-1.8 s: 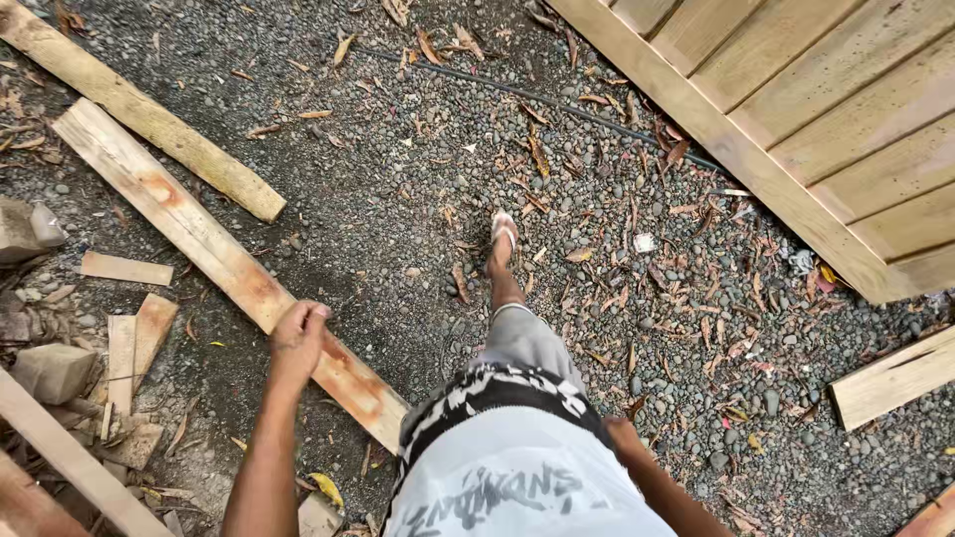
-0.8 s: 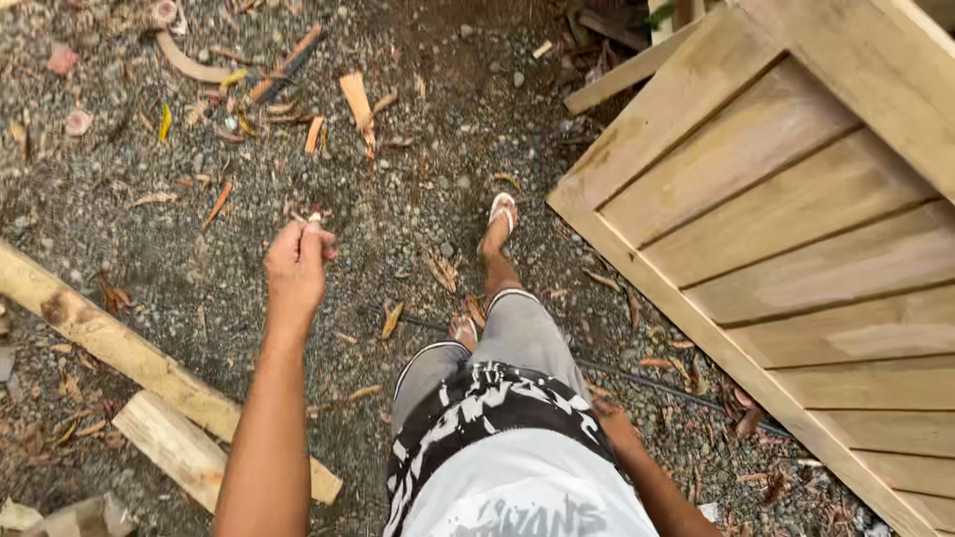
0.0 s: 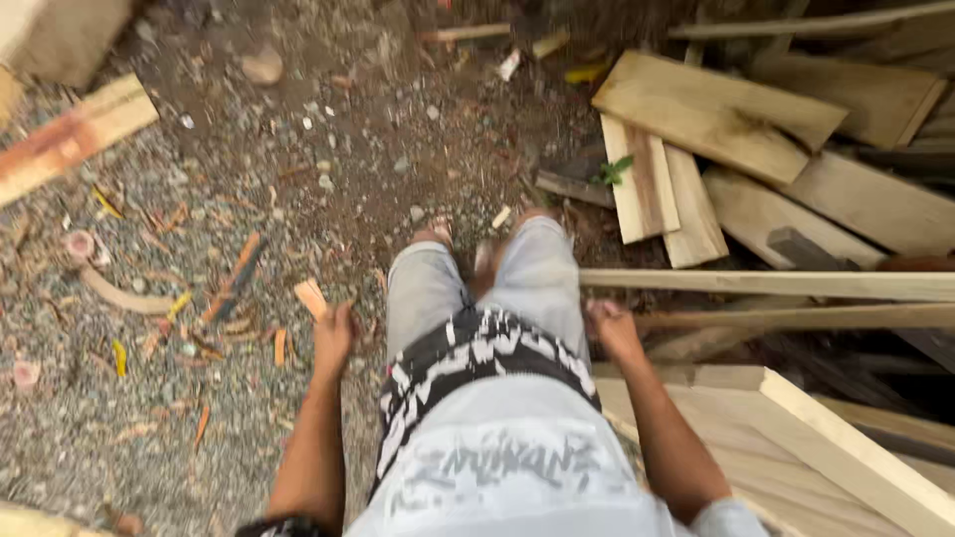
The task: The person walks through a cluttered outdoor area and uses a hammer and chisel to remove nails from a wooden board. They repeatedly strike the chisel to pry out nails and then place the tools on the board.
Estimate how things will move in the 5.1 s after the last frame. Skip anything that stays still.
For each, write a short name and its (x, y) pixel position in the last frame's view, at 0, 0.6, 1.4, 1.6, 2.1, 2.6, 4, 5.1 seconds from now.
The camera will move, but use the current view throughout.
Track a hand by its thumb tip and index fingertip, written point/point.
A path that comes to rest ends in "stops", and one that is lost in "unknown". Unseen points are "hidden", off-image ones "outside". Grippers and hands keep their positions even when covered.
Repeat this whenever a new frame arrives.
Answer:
thin wooden stick: (466, 33) (466, 33) (458, 48) (476, 26) outside outside outside outside
left hand: (349, 301)/(356, 319) (423, 18)/(423, 20) (474, 35)/(471, 36) (481, 18)/(483, 16) outside outside outside outside
right hand: (593, 306)/(591, 307) (613, 9)/(617, 19) outside outside outside outside outside outside

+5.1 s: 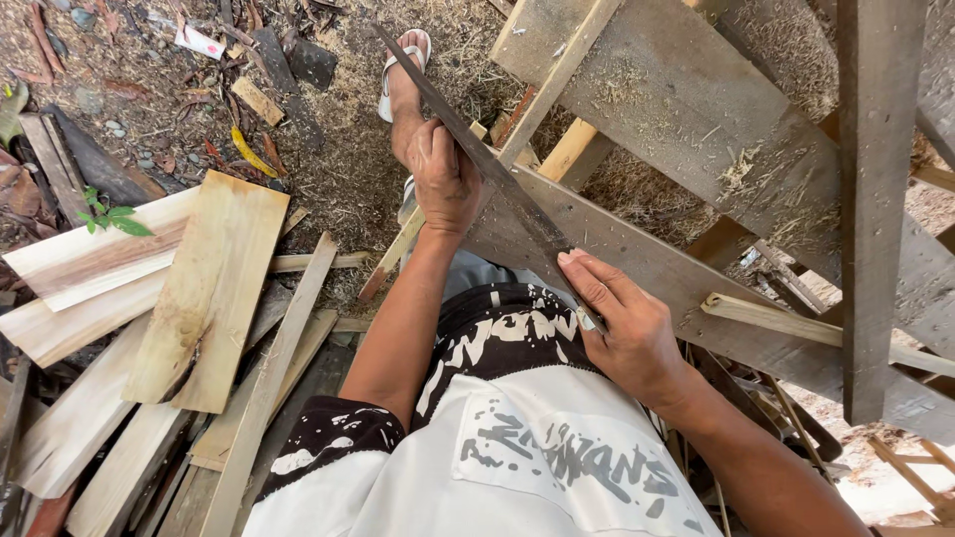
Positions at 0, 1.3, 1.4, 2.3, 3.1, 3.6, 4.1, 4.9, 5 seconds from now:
thin wooden stick: (421, 216) (412, 190) (400, 197) (407, 208) (402, 203) (414, 174) (403, 201) (405, 213) (417, 213)
hand saw with dark blade: (492, 172) (413, 57) (437, 65) (428, 90) (399, 45) (438, 25) (437, 77) (698, 138) (704, 139)
left hand: (464, 132)/(454, 116) (474, 153)/(458, 131) (481, 146)/(468, 126) (484, 160)/(475, 142) (482, 175)/(473, 156) (483, 155)/(477, 134) (483, 157)/(474, 141) (482, 161)/(476, 133) (481, 167)/(475, 142)
right hand: (586, 309)/(564, 258) (512, 201)/(491, 148) (525, 197)/(511, 149) (502, 182)/(482, 130) (491, 191)/(471, 130) (515, 182)/(497, 115) (525, 234)/(502, 157) (708, 236)/(739, 230) (693, 228)/(714, 219)

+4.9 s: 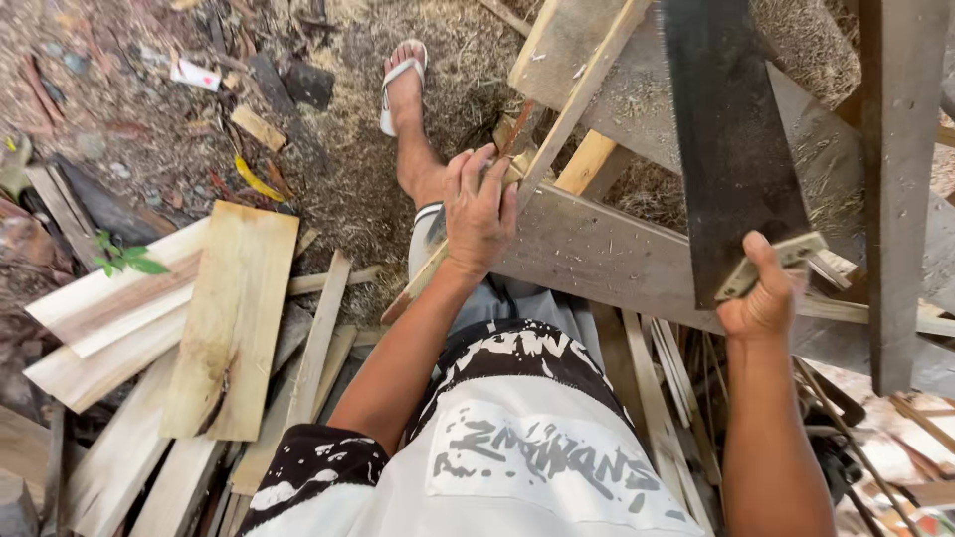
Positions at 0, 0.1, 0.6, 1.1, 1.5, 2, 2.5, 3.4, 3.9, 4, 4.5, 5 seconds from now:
thin wooden stick: (445, 251) (458, 250) (413, 454) outside outside outside outside hidden hidden hidden hidden hidden
hand saw with dark blade: (734, 149) (737, 146) (675, 173) hidden hidden hidden hidden hidden hidden hidden hidden hidden
small wooden plug: hidden hidden (537, 351) (85, 401) outside outside hidden hidden hidden hidden hidden hidden
left hand: (511, 184)/(503, 158) (511, 191)/(505, 169) (508, 386)/(510, 369) (97, 423)/(87, 414) outside (156, 414)/(166, 409) outside outside outside outside unknown
right hand: (745, 242)/(775, 233) (726, 232)/(746, 219) (587, 330)/(572, 299) (115, 392)/(80, 393) outside outside unknown

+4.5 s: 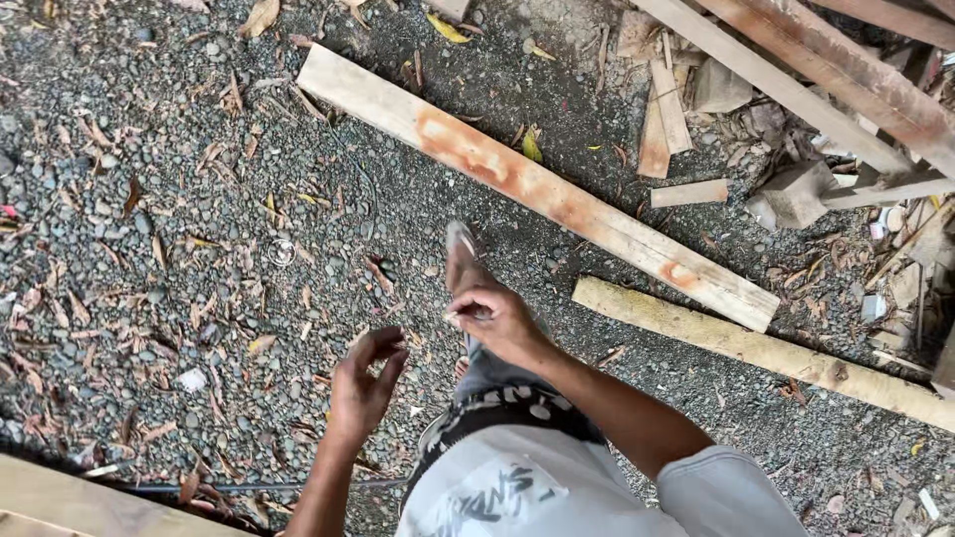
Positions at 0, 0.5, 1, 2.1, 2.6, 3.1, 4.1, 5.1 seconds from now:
small wooden plug: (452, 316) outside outside hidden hidden hidden hidden outside
left hand: (401, 356)/(398, 337) outside outside outside outside unknown
right hand: (456, 320)/(453, 311) outside outside outside outside outside outside outside

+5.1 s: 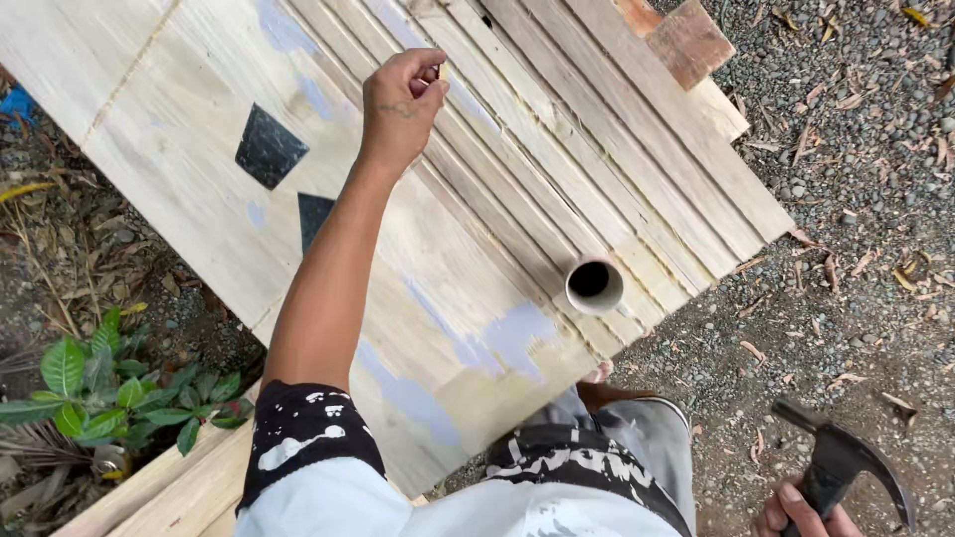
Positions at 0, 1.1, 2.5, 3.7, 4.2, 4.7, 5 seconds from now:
small wooden plug: (434, 70) hidden (489, 16) stops
black claw hammer: (824, 485) (784, 370) (775, 343) (759, 350) (761, 333) (692, 157) (602, 57)
left hand: (444, 83)/(441, 57) (496, 22)/(485, 12) (489, 20)/(489, 2) (498, 3)/(494, 2) (499, 4)/outside (492, 6)/(493, 8) (491, 9)/(492, 0)
right hand: (784, 488)/(787, 484) (759, 378)/(754, 380) (751, 346)/(748, 346) (738, 349)/(732, 348) (736, 327)/(732, 330) (665, 143)/(663, 161) (586, 24)/(591, 53)

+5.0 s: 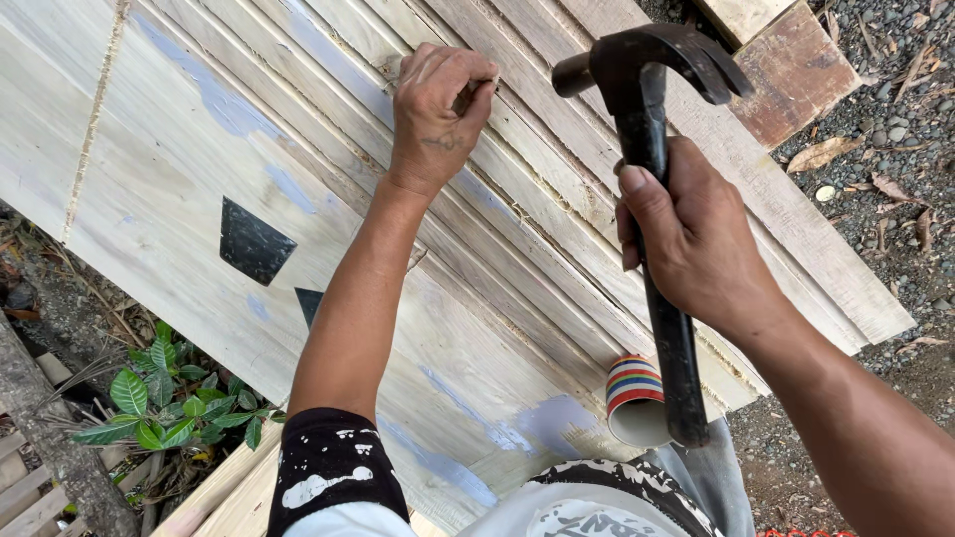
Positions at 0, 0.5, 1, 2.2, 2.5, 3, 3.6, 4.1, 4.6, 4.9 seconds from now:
black claw hammer: (652, 209) (586, 177) (606, 165) (571, 186) (578, 163) (578, 179) (605, 127) (583, 164) (586, 179) (614, 174)
left hand: (490, 78)/(492, 72) (489, 84)/(463, 44) (485, 90)/(464, 50) (425, 96)/(429, 18) (427, 97)/(429, 18) (427, 95)/(430, 15) (424, 95)/(424, 17) (424, 100)/(421, 25) (419, 87)/(417, 9) (425, 85)/(424, 14)
right hand: (628, 169)/(635, 189) (548, 130)/(564, 153) (585, 116)/(582, 150) (544, 137)/(556, 168) (541, 126)/(564, 144) (544, 134)/(559, 161) (561, 127)/(579, 143) (542, 132)/(566, 135) (550, 138)/(570, 134) (614, 174)/(622, 139)

